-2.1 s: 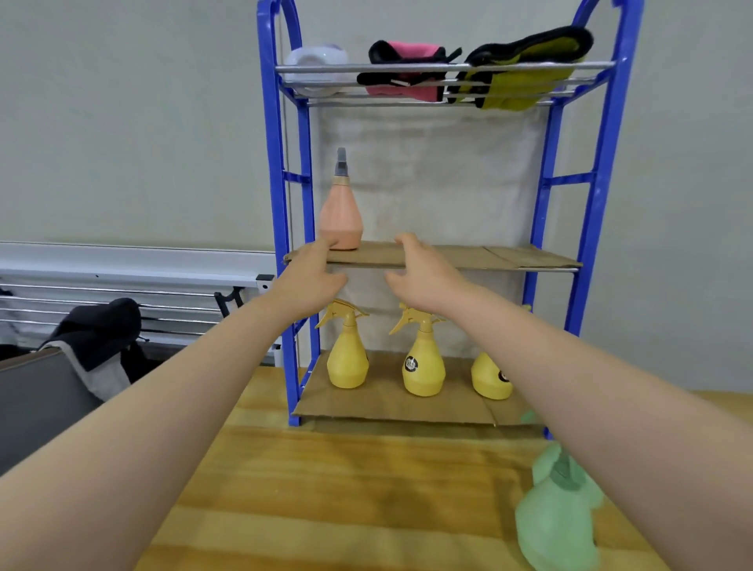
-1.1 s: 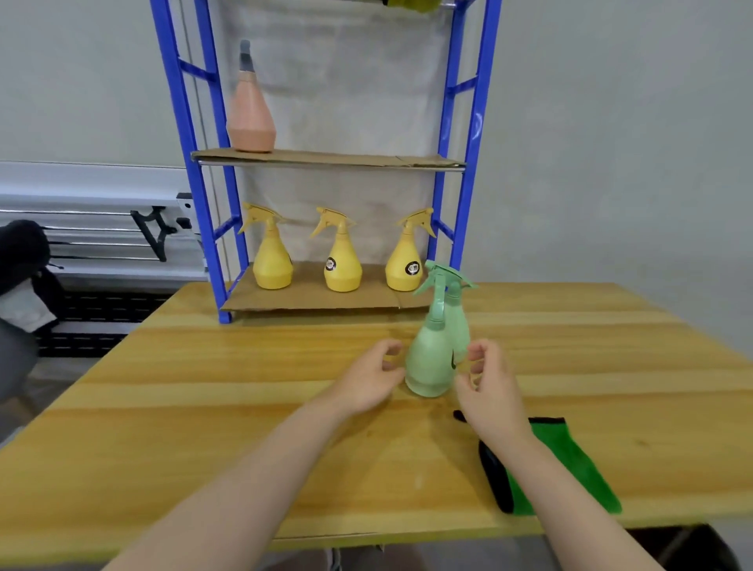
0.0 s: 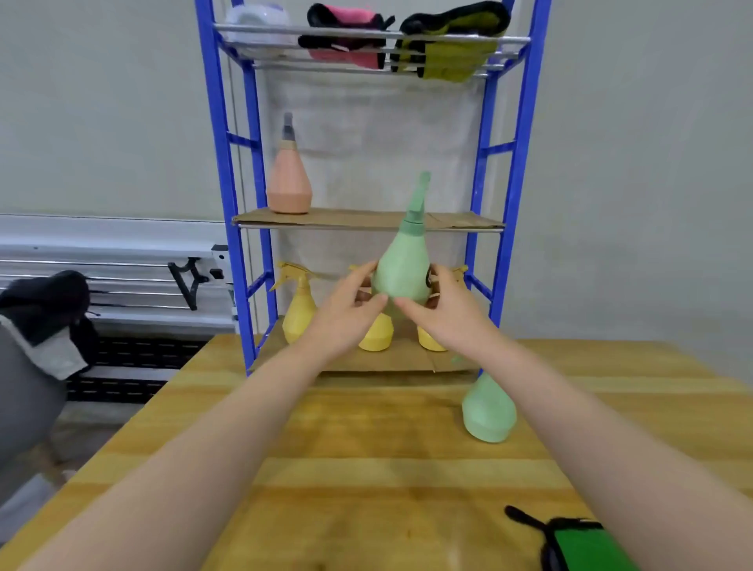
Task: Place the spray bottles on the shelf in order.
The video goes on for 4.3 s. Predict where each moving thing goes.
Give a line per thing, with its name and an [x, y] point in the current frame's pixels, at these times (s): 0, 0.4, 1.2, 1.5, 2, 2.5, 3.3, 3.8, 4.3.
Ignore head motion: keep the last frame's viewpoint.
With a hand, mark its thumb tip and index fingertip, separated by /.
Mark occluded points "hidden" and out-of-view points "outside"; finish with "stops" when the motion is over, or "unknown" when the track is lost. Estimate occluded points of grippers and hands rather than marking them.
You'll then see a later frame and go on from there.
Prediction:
green spray bottle: [405, 257] [391, 172] [369, 181] stops
green spray bottle: [488, 405] [488, 405] [488, 405] [488, 405] [488, 405] [487, 395] [488, 247] [464, 172] [451, 181]
left hand: [385, 292]/[381, 259] [341, 237]/[337, 207] [332, 240]/[338, 217] [337, 247]/[339, 208] [412, 337]/[420, 309] [474, 426]/[464, 391] [431, 283]/[427, 252] [387, 253]/[388, 223] [379, 257]/[384, 232]
right hand: [392, 296]/[417, 265] [381, 197]/[411, 180] [366, 202]/[385, 193] [397, 211]/[400, 195] [517, 317]/[511, 288] [487, 435]/[502, 391] [474, 284]/[500, 254] [447, 197]/[478, 187] [432, 205]/[463, 193]

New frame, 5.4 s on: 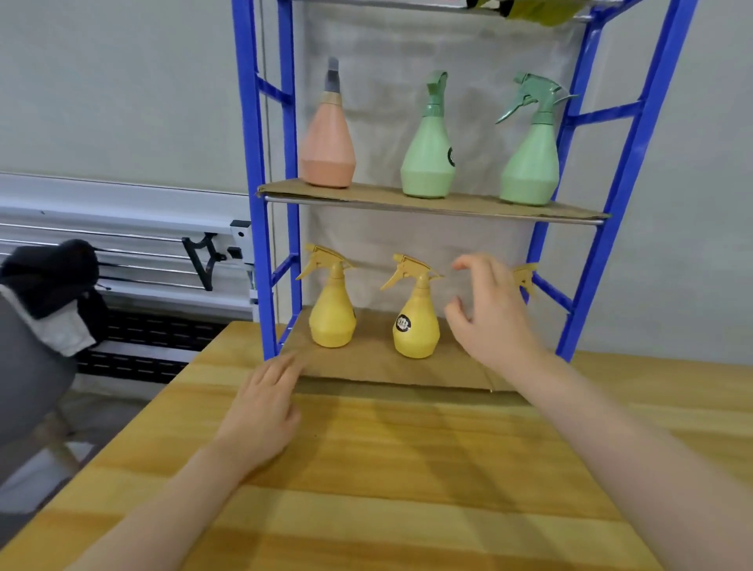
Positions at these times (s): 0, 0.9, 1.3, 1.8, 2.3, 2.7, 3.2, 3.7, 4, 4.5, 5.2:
yellow spray bottle: [332, 308] [323, 306] stops
yellow spray bottle: [416, 318] [416, 318] [416, 318] [416, 318] [416, 318] [416, 318] [407, 314] [399, 311] [411, 317] stops
left hand: [296, 401]/[308, 352] [286, 411]/[291, 361] [286, 410]/[291, 362] [285, 410]/[291, 361] [305, 398]/[309, 356] [372, 411]/[379, 368] [374, 413]/[382, 369] [373, 412]/[382, 368] [373, 413]/[381, 369] [372, 409]/[383, 370] [456, 408]/[462, 377]
right hand: [456, 298]/[455, 267] [321, 327]/[351, 298] [294, 319]/[333, 293] [300, 323]/[336, 291] [399, 348]/[394, 318] [410, 373]/[429, 327] [398, 344]/[426, 318] [379, 326]/[414, 307] [396, 336]/[426, 316] [415, 347]/[447, 312] [506, 333]/[517, 307]

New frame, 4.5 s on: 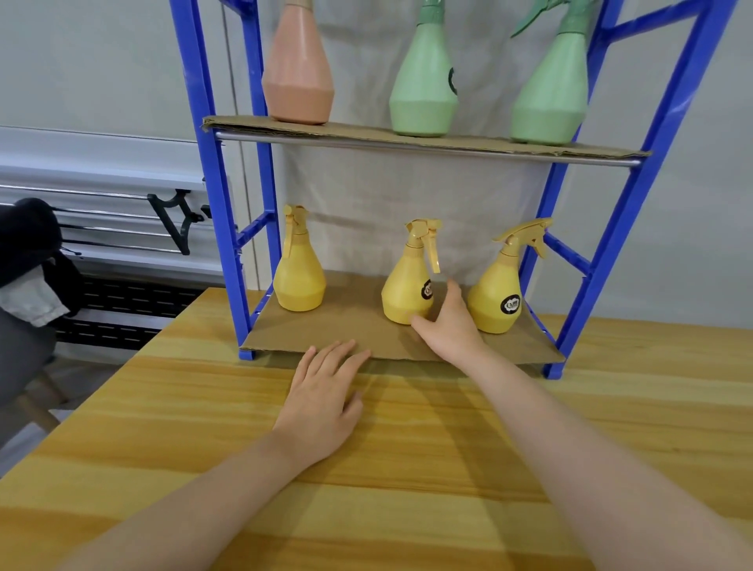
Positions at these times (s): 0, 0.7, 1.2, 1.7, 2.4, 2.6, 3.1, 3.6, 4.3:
left hand: [359, 385]/[371, 341] [454, 383]/[462, 348] [451, 381]/[463, 351] [451, 382]/[466, 346] [407, 361]/[422, 322] [356, 313]/[370, 269] [235, 176]/[234, 107] [221, 167]/[235, 131] [222, 165]/[236, 128]
right hand: [409, 315]/[447, 275] [514, 299]/[527, 269] [496, 286]/[498, 261] [485, 268]/[511, 257] [488, 310]/[506, 295] [436, 252]/[445, 223] [311, 81]/[333, 61] [262, 38]/[334, 41] [277, 46]/[328, 38]

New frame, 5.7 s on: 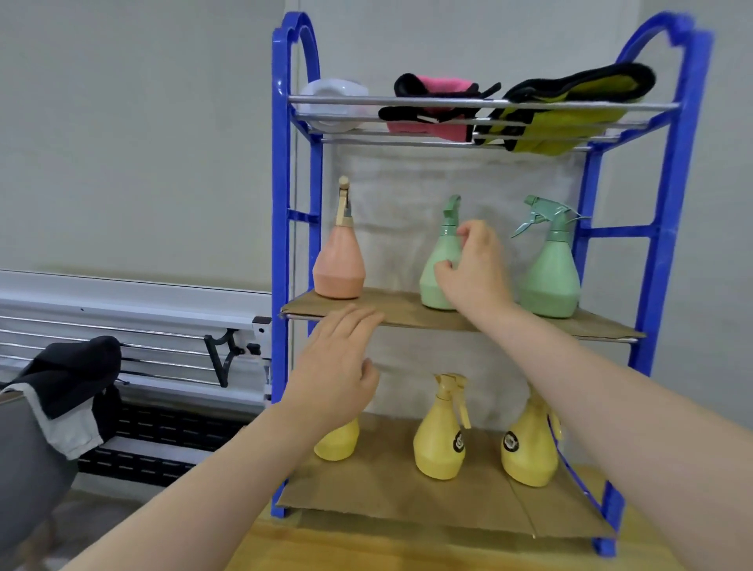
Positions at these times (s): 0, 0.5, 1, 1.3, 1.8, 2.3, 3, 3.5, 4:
left hand: [363, 362]/[377, 314] [388, 356]/[411, 318] [383, 357]/[409, 319] [383, 356]/[409, 318] [383, 356]/[410, 318] [412, 357]/[426, 317] [470, 362]/[492, 326] stops
right hand: [445, 259]/[460, 232] [442, 266]/[456, 248] [436, 265]/[449, 249] [425, 270]/[465, 245] [428, 276]/[468, 255] [489, 275]/[499, 250] [531, 267]/[578, 256] [522, 276]/[565, 258] [527, 287]/[553, 262]

